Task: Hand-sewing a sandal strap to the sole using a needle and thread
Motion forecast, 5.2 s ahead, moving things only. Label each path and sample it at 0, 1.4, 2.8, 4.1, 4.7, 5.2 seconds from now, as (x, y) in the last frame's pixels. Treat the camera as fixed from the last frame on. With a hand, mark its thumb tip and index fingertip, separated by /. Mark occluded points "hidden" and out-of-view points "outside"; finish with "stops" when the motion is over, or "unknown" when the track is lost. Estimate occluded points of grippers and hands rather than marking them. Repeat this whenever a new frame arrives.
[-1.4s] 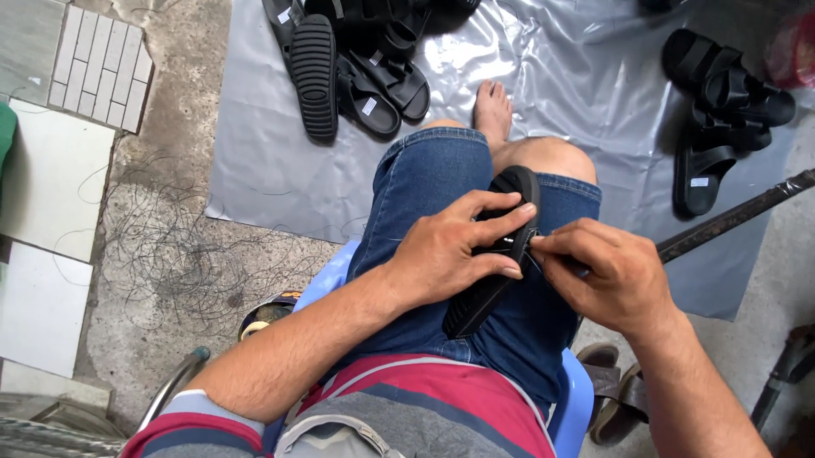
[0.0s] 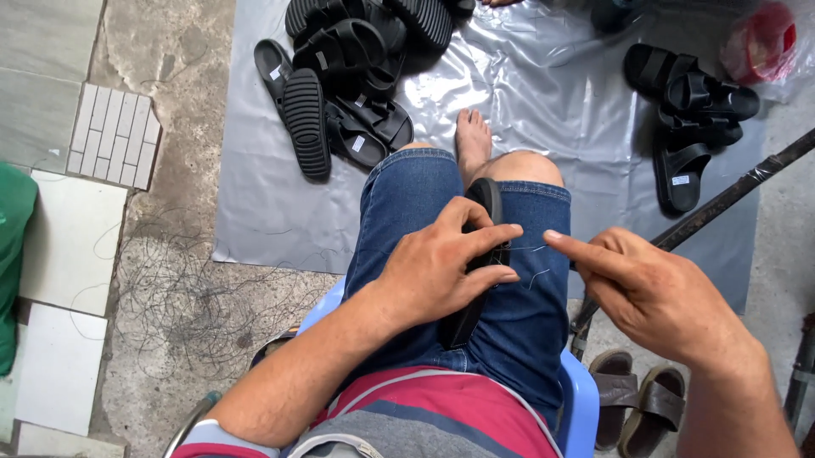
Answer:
sewing awl needle with handle: (565, 252) (566, 215) (524, 247) (523, 248) (526, 249) (565, 246)
thin sewing thread: (532, 261) (498, 244) (496, 245) (480, 255) (511, 249) (532, 243)
left hand: (512, 277)/(516, 226) (474, 295)/(478, 234) (476, 269)/(487, 216) (451, 280)/(454, 281) (470, 258)/(518, 226) (515, 251)/(518, 234)
right hand: (588, 280)/(551, 234) (546, 212)/(541, 221) (542, 259)/(501, 239) (536, 261)/(520, 245) (542, 270)/(519, 242) (589, 271)/(551, 227)

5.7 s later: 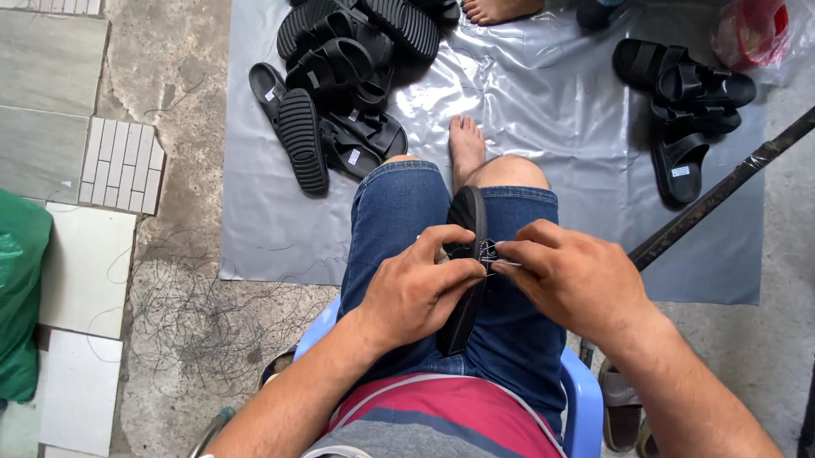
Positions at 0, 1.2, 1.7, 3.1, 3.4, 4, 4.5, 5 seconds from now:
black rubber sandal: (463, 270) (460, 268) (458, 260) (460, 244) (464, 244) (476, 236) (479, 231) (488, 223)
sewing awl needle with handle: (507, 265) (529, 203) (497, 262) (502, 257) (505, 255) (514, 252) (522, 244) (539, 243)
thin sewing thread: (489, 254) (479, 235) (469, 259) (455, 253) stops
left hand: (471, 277)/(480, 273) (445, 269)/(465, 241) (468, 286)/(455, 226) (460, 277)/(465, 231) (462, 276)/(469, 230) (483, 273)/(489, 221) (498, 265)/(497, 209) (513, 261)/(485, 181)
right hand: (505, 267)/(505, 252) (508, 201)/(503, 215) (502, 265)/(498, 274) (529, 272)/(487, 249) (533, 268)/(487, 248) (535, 264)/(505, 246) (535, 250)/(514, 239) (532, 237)/(526, 232)

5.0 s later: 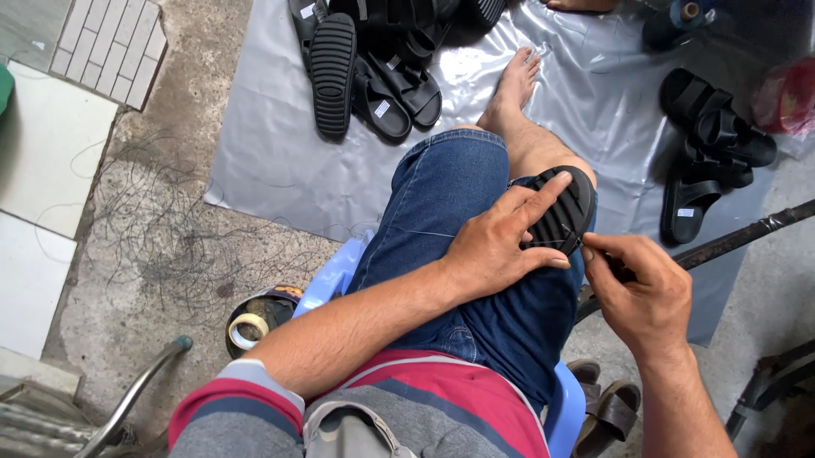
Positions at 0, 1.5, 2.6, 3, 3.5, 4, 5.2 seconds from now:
black rubber sandal: (553, 221) (535, 248) (528, 263) (566, 286) (528, 249) (524, 248) (535, 241)
sewing awl needle with handle: (599, 254) (636, 263) (557, 274) (573, 242) (602, 261) (601, 264) (573, 258)
thin sewing thread: (565, 234) (618, 267) (586, 283) (580, 270) (574, 256) (567, 253) (586, 246)
left hand: (565, 266)/(565, 178) (505, 256)/(575, 228) (523, 265)/(540, 247) (529, 335)/(547, 350) (521, 255)/(537, 219) (494, 246)/(526, 212) (537, 263)/(571, 209)
right hand: (591, 247)/(588, 240) (648, 293)/(636, 237) (550, 279)/(556, 270) (560, 230)/(563, 226) (565, 241)/(569, 242) (563, 251)/(563, 251) (587, 281)/(564, 247)

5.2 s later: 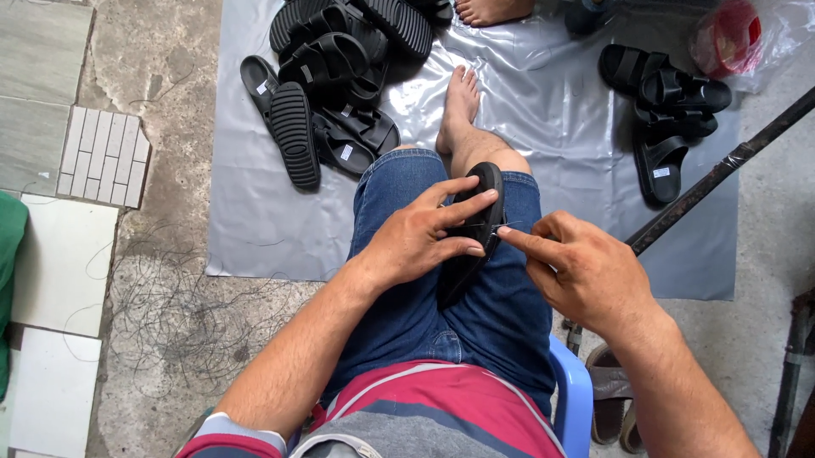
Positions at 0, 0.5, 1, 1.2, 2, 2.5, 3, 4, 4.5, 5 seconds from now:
sewing awl needle with handle: (514, 239) (520, 239) (522, 236) (521, 235) (516, 243) (552, 248) (536, 249) (509, 269) (521, 244) (511, 252)
thin sewing thread: (499, 226) (499, 226) (505, 218) (508, 221) (499, 231) (523, 241) (518, 237) (480, 251) (489, 234) hidden
left hand: (480, 251)/(493, 195) (495, 251)/(501, 191) (501, 250)/(506, 188) (486, 246)/(488, 202) (481, 246)/(484, 222) (463, 247)/(499, 210) (493, 242)/(497, 235) (372, 253)/(406, 272) (457, 240)/(466, 213) (449, 267)/(441, 186)
right hand: (535, 257)/(502, 230) (531, 246)/(510, 232) (521, 234)/(513, 230) (522, 242)/(515, 232) (513, 250)/(505, 236) (578, 279)/(548, 241) (518, 244)/(523, 229) (482, 261)/(485, 254) (497, 231)/(500, 230) (486, 241)/(485, 236)

